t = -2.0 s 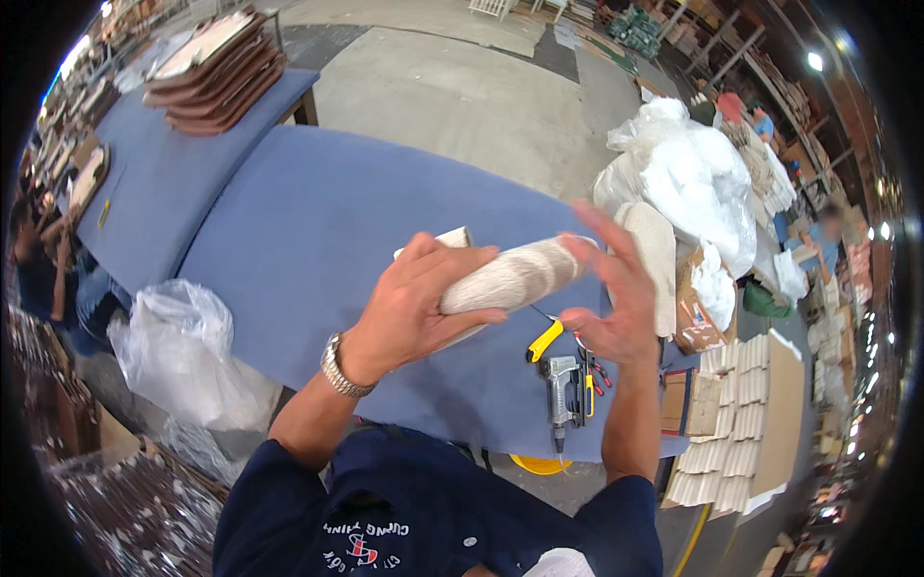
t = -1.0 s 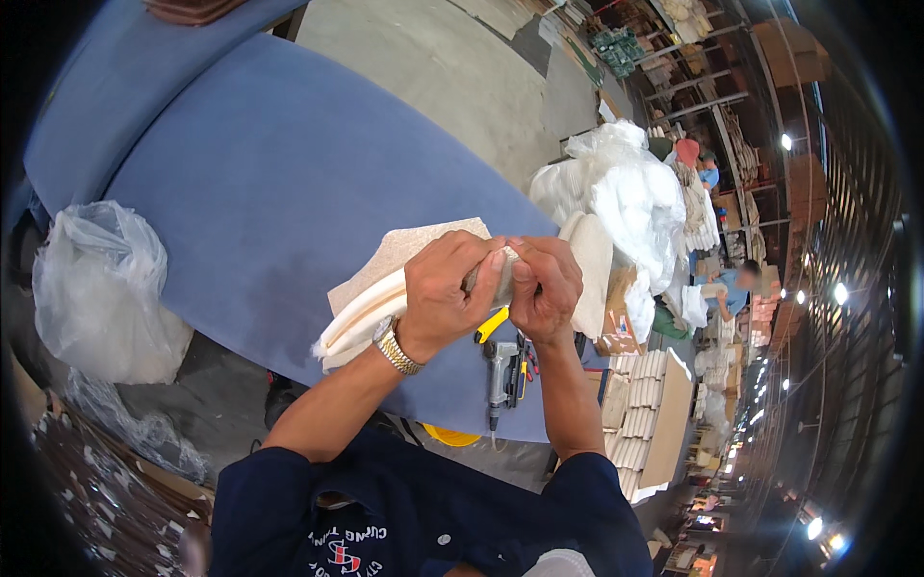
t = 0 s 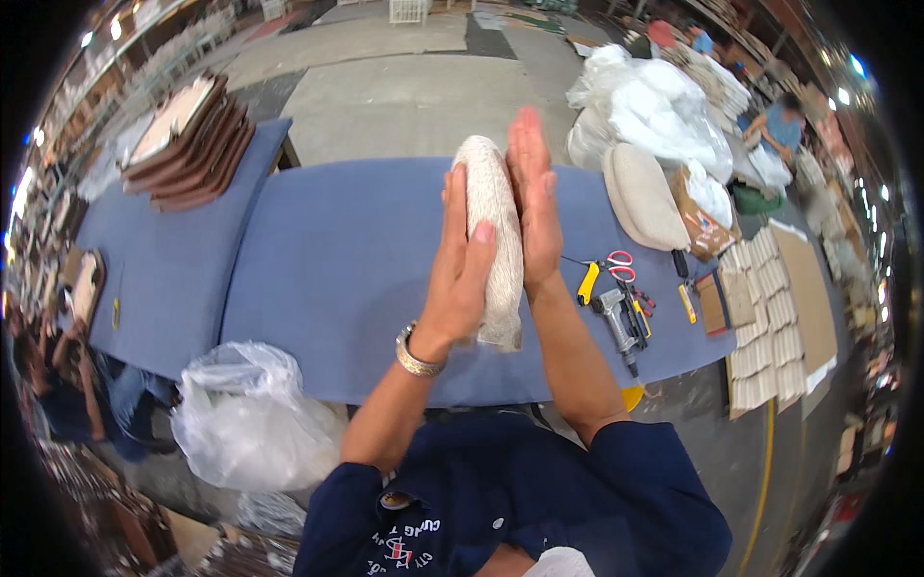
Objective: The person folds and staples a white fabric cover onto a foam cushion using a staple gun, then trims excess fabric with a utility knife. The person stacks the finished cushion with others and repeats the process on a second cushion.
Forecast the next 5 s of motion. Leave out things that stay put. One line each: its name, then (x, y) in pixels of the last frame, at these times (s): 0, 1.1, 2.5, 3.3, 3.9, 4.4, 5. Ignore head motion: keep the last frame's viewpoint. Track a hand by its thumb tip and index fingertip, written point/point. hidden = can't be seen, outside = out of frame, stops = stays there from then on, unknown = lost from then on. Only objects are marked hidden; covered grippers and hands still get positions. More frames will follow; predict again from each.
foam cushion in beige fabric cover: (492, 238) (479, 221) (509, 297) (493, 273) (509, 219) (465, 211) (489, 194)
left hand: (486, 225)/(462, 174) (462, 177)/(437, 152) (497, 291)/(487, 275) (478, 225)/(477, 223) (528, 258)/(485, 188) (454, 235)/(433, 193) (479, 197)/(470, 174)
right hand: (553, 168)/(523, 121) (484, 184)/(483, 151) (522, 340)/(524, 303) (514, 183)/(485, 181) (537, 209)/(539, 168) (472, 215)/(470, 188) (485, 182)/(490, 183)

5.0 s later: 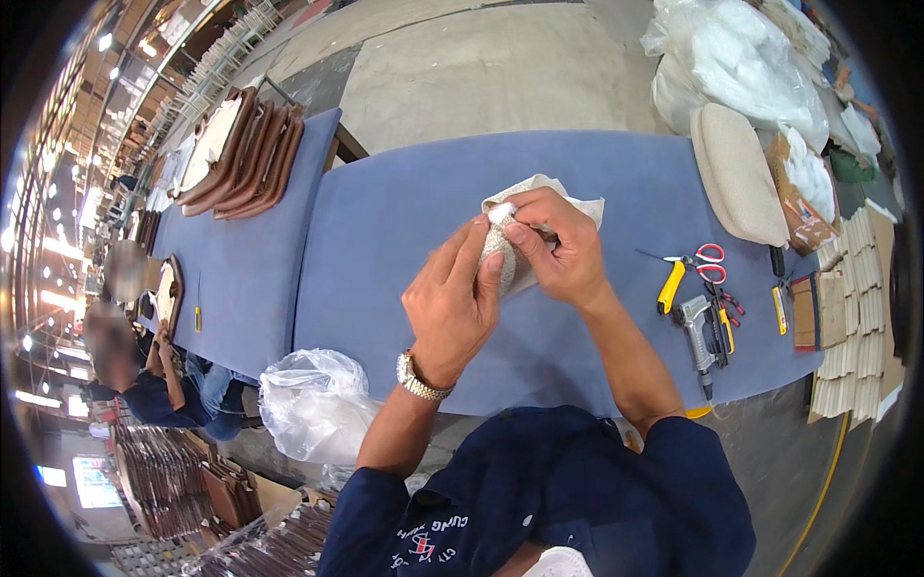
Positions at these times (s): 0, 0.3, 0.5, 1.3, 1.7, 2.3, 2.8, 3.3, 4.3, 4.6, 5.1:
foam cushion in beige fabric cover: (513, 245) (527, 251) (516, 252) (465, 281) (520, 315) (557, 306) (557, 291) (554, 297) (516, 295) (534, 293) (528, 301)
left hand: (500, 251)/(487, 219) (500, 263)/(501, 246) (477, 262)/(475, 243) (393, 267)/(408, 241) (493, 246)/(467, 232) (526, 202)/(526, 202) (532, 180)/(535, 199) (544, 190)/(540, 206) (485, 201)/(472, 193) (493, 204)/(477, 198) (488, 211)/(481, 204)
right hand: (506, 230)/(515, 227) (519, 232)/(528, 240) (507, 239)/(514, 243) (476, 239)/(483, 252) (528, 280)/(529, 274) (537, 206)/(530, 195) (541, 187)/(544, 189) (535, 209)/(533, 206) (819, 175)/(820, 174) (792, 188)/(796, 196) (558, 177)/(553, 171)

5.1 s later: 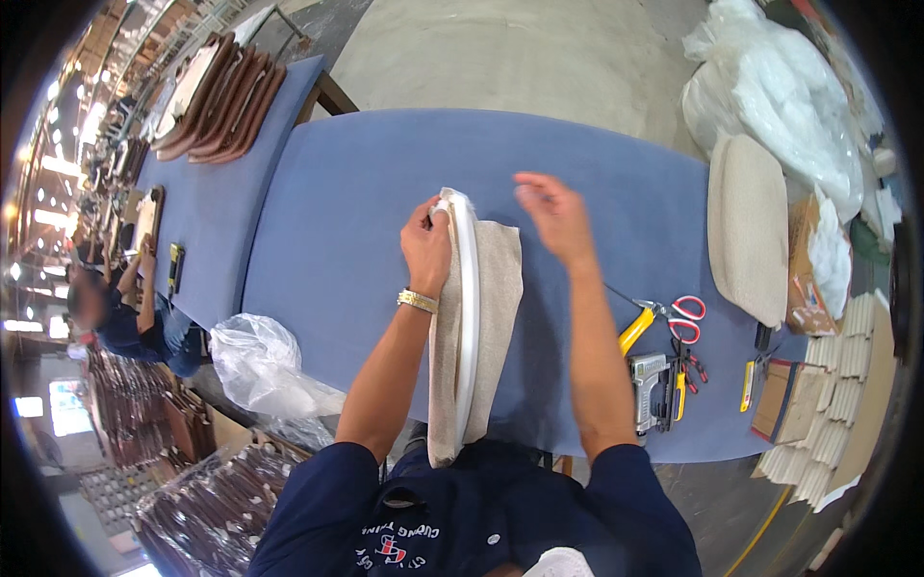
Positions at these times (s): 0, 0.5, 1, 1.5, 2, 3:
foam cushion in beige fabric cover: (465, 320) (468, 307) (462, 287) (461, 281) (459, 272) (477, 271)
left hand: (439, 211)/(437, 198) (457, 218)/(458, 215) (463, 170)/(489, 186) (493, 177)/(498, 215) (459, 218)/(457, 206) (486, 223)/(489, 205)
right hand: (529, 189)/(527, 178) (469, 190)/(472, 197) (492, 194)/(488, 198) (491, 209)/(489, 214) (476, 204)/(476, 211) (505, 195)/(505, 204)

